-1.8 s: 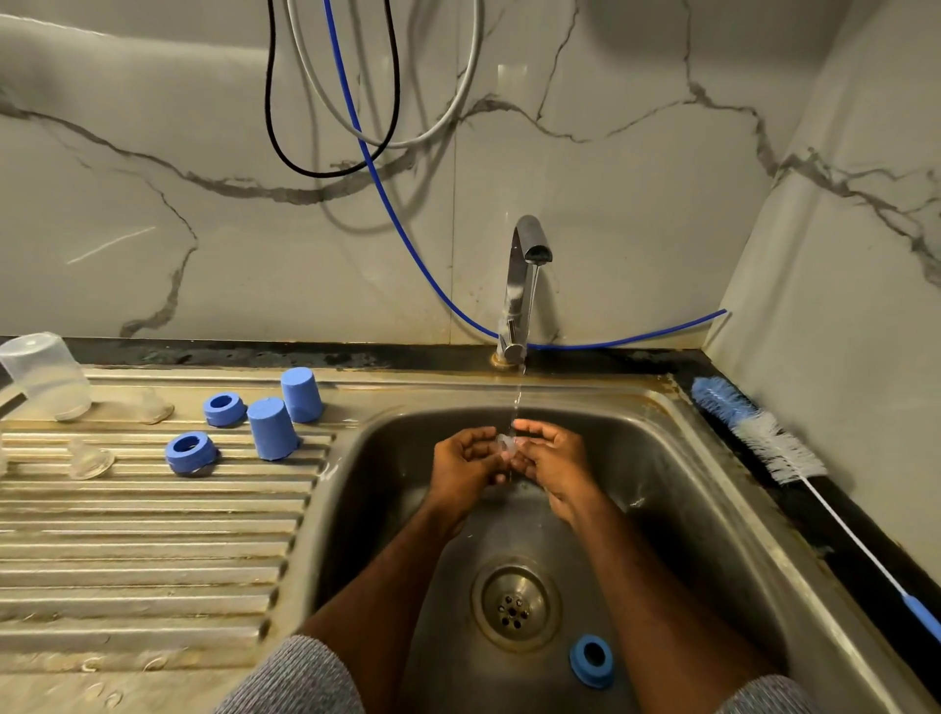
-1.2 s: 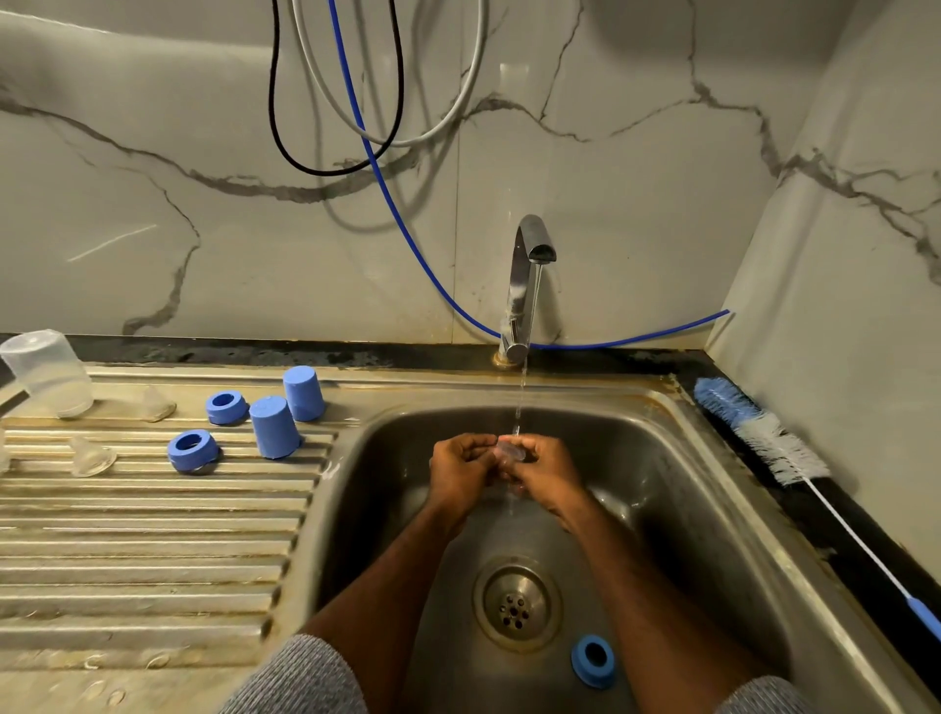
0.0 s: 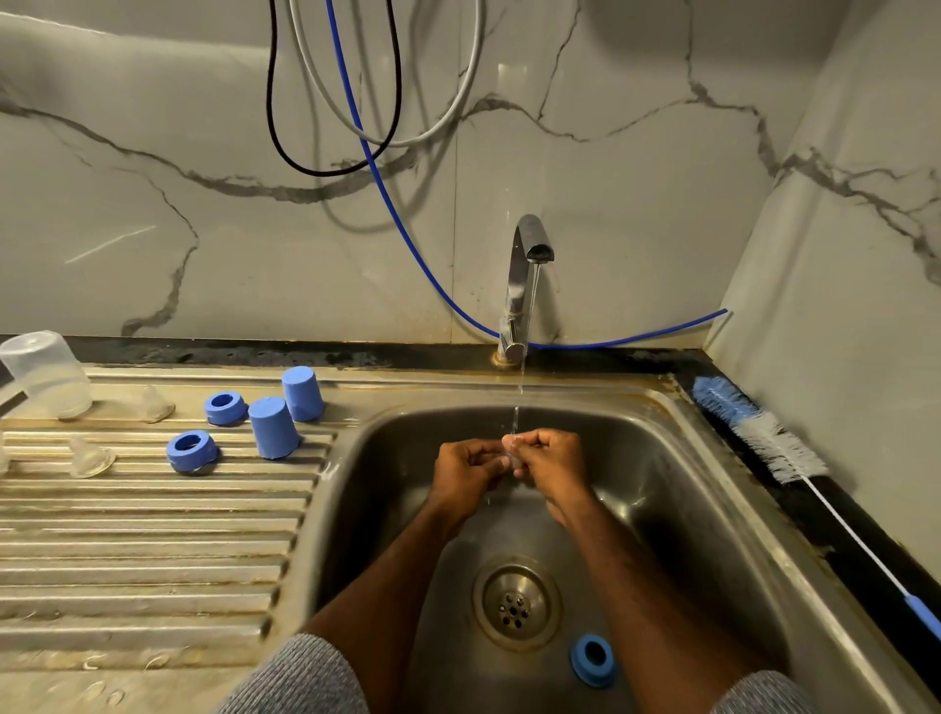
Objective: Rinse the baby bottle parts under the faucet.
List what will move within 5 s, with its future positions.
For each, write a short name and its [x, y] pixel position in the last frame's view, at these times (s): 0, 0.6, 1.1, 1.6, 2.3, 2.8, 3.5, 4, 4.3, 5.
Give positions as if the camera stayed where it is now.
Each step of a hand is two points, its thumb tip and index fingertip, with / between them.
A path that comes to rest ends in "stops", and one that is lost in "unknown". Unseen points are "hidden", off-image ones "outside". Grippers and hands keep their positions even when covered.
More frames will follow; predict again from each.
clear silicone bottle nipple: [509, 450] [515, 450] [500, 448] [523, 441] [423, 484] [104, 516] outside outside outside hidden
left hand: [505, 462]/[512, 451] [515, 462]/[524, 454] [492, 457]/[503, 457] [494, 448]/[506, 469] [304, 469]/[301, 485] outside outside [230, 487]/[211, 516] [472, 507]/[457, 524] [501, 512]/[494, 520]
right hand: [506, 442]/[508, 445] [512, 435]/[517, 448] [504, 448]/[496, 447] [519, 437]/[514, 446] [416, 484]/[422, 477] [120, 498]/[85, 499] outside [293, 493]/[279, 496] [539, 527]/[525, 526] [580, 646]/[578, 616]

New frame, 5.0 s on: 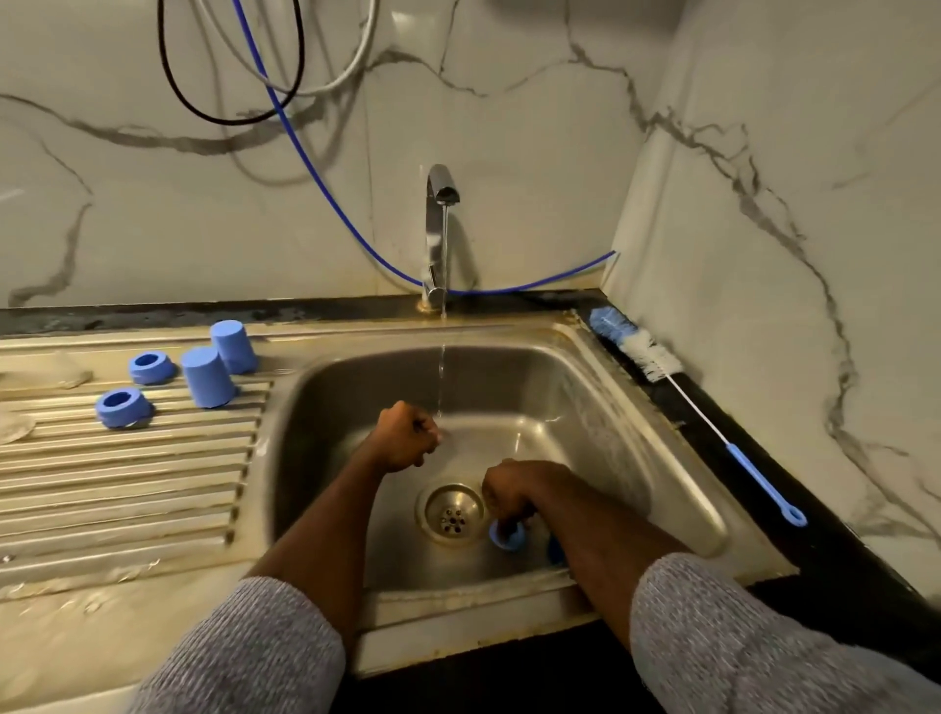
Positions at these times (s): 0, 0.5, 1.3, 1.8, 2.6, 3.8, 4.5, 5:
wide bright blue collar ring: [507, 534] [441, 396] [441, 390] [438, 385] [438, 372] [445, 370] stops
left hand: [435, 436]/[430, 444] [428, 403]/[425, 394] [427, 387]/[446, 400] [431, 381]/[450, 390] [429, 373]/[448, 367] [426, 368]/[451, 366] [428, 373]/[447, 369] [447, 378]/[435, 360]
right hand: [508, 532]/[506, 511] [446, 399]/[440, 388] [450, 401]/[439, 375] [442, 392]/[436, 368] [438, 360]/[436, 357] [441, 345]/[439, 357] [447, 365]/[436, 367] [446, 358]/[440, 363]

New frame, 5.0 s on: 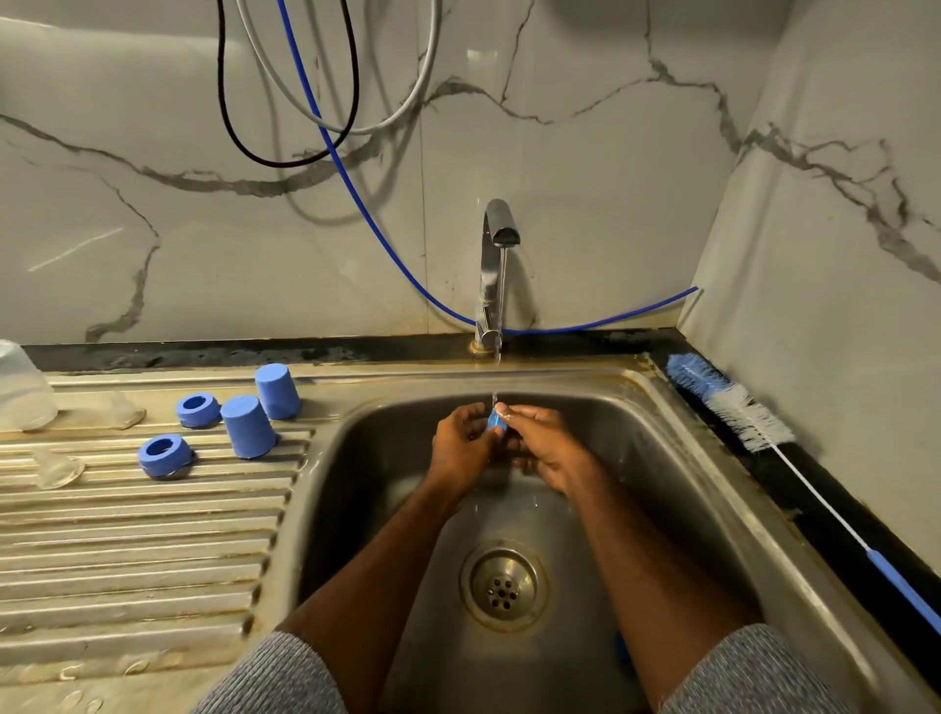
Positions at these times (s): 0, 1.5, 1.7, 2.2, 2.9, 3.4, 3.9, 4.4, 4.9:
wide bright blue collar ring: [497, 420] [484, 440] [494, 447] [494, 426] [482, 440] [448, 453] [198, 484] [96, 536] [97, 539]
left hand: [499, 430]/[487, 409] [470, 445]/[468, 430] [480, 457]/[479, 451] [470, 456]/[479, 420] [457, 464]/[473, 436] [394, 463]/[402, 456] [88, 530]/[95, 546] outside [347, 466]/[353, 479]
right hand: [499, 408]/[492, 412] [496, 427]/[486, 438] [501, 427]/[495, 442] [501, 428]/[495, 414] [485, 447]/[486, 431] [441, 486]/[438, 455] [179, 522]/[190, 446] [77, 568]/[89, 493] [402, 484]/[399, 477]

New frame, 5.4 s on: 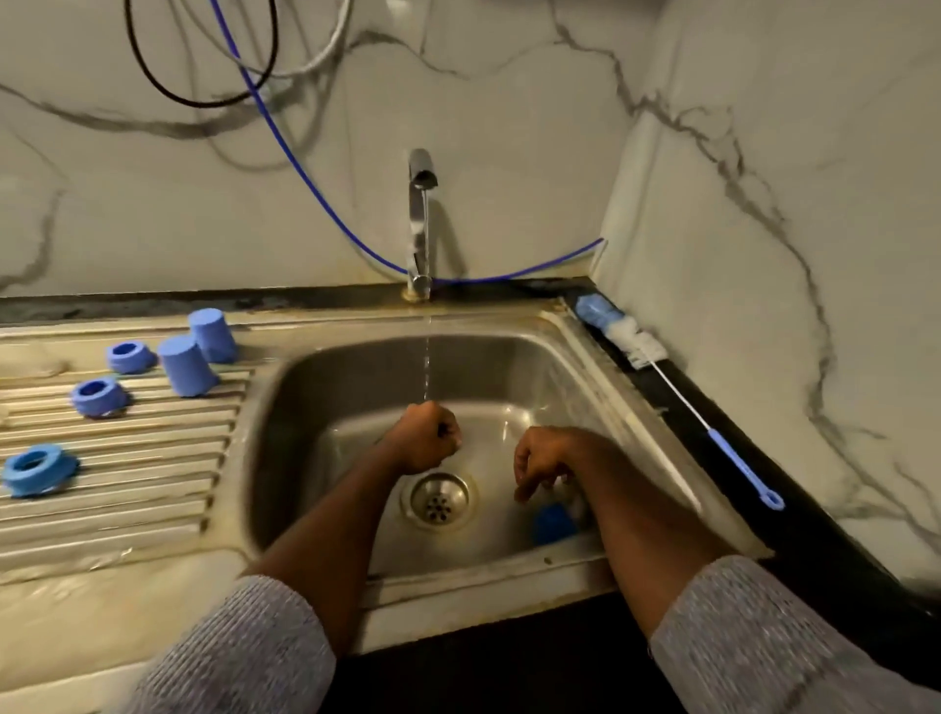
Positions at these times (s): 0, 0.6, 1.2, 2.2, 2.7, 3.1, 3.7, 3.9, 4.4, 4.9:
translucent blue dome cap: [553, 524] [478, 443] [423, 370] [419, 365] [431, 356] [420, 394] [424, 366] [413, 394] [427, 366] [437, 370]
left hand: [452, 441]/[454, 447] [429, 416]/[431, 414] [422, 380]/[418, 371] [399, 353]/[430, 374] [399, 362]/[427, 388] [388, 375]/[397, 394] [384, 376]/[404, 397] [384, 375]/[402, 395] [399, 386]/[414, 390] [421, 379]/[424, 364]
right hand: [521, 500]/[523, 487] [484, 443]/[475, 427] [427, 373]/[428, 357] [437, 335]/[425, 354] [420, 377]/[430, 344] [413, 417]/[420, 397] [412, 379]/[430, 348] [404, 399]/[417, 383] [418, 389]/[429, 356] [449, 365]/[423, 393]

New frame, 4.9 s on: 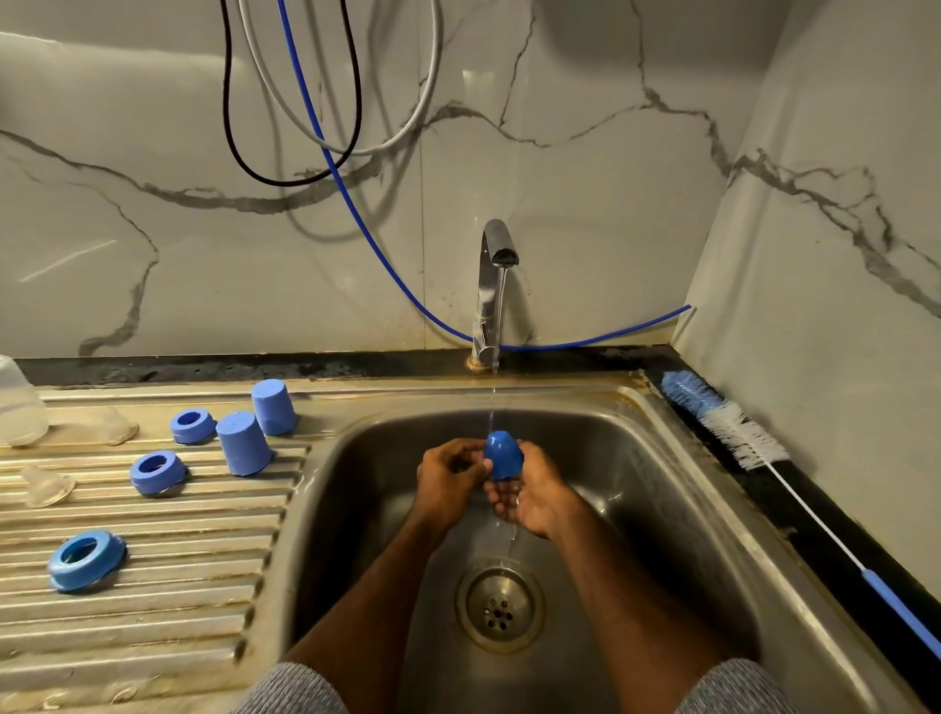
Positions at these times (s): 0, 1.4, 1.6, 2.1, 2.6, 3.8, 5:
translucent blue dome cap: [503, 455] [493, 455] [491, 452] [501, 440] [502, 432] [191, 536] [194, 554]
left hand: [484, 463]/[488, 444] [461, 473]/[476, 464] [459, 471]/[472, 464] [439, 412]/[453, 393] [470, 365]/[487, 328] outside/[4, 598] outside
right hand: [515, 445]/[484, 475] [472, 472]/[491, 444] [475, 463]/[489, 431] [493, 459]/[503, 423] [490, 440]/[505, 418] [154, 586]/[177, 513] [100, 421]/[102, 395]

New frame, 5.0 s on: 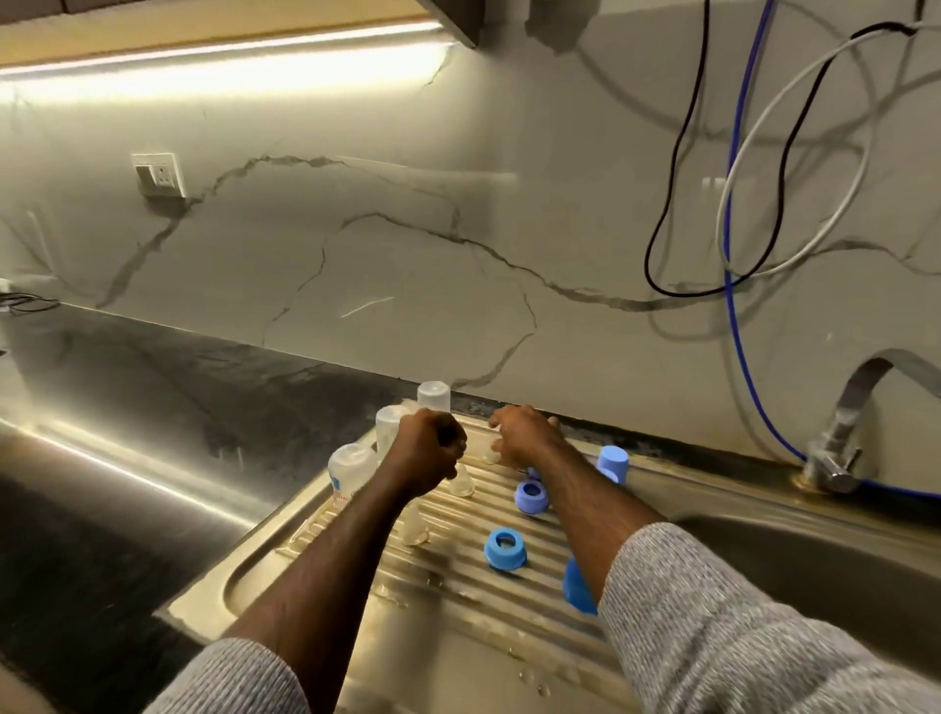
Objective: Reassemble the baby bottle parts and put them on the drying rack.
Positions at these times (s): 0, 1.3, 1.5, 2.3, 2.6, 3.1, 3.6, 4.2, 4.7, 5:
clear silicone bottle nipple: [493, 449] [721, 533] [769, 564] [741, 547] [740, 552] [756, 534] [746, 543] [748, 535] [756, 538] [755, 546]
small periwinkle collar ring: [535, 471] [628, 416] [766, 529] [751, 550] [740, 554] [748, 533] [742, 544] [737, 536] [736, 533] [742, 544]
left hand: [458, 445]/[461, 443] [646, 442]/[629, 407] [790, 562]/[763, 511] [772, 575]/[758, 528] [771, 577]/[756, 529] [772, 557]/[756, 517] [748, 532]/[753, 524] [749, 529]/[741, 514] [757, 553]/[741, 510] [754, 540]/[742, 521]
right hand: [494, 444]/[492, 425] [712, 533]/[715, 525] [762, 565]/[762, 546] [756, 564]/[756, 532] [755, 554]/[755, 540] [773, 531]/[770, 531] [758, 546]/[750, 517] [763, 539]/[758, 525] [757, 551]/[756, 520] [757, 554]/[754, 526]

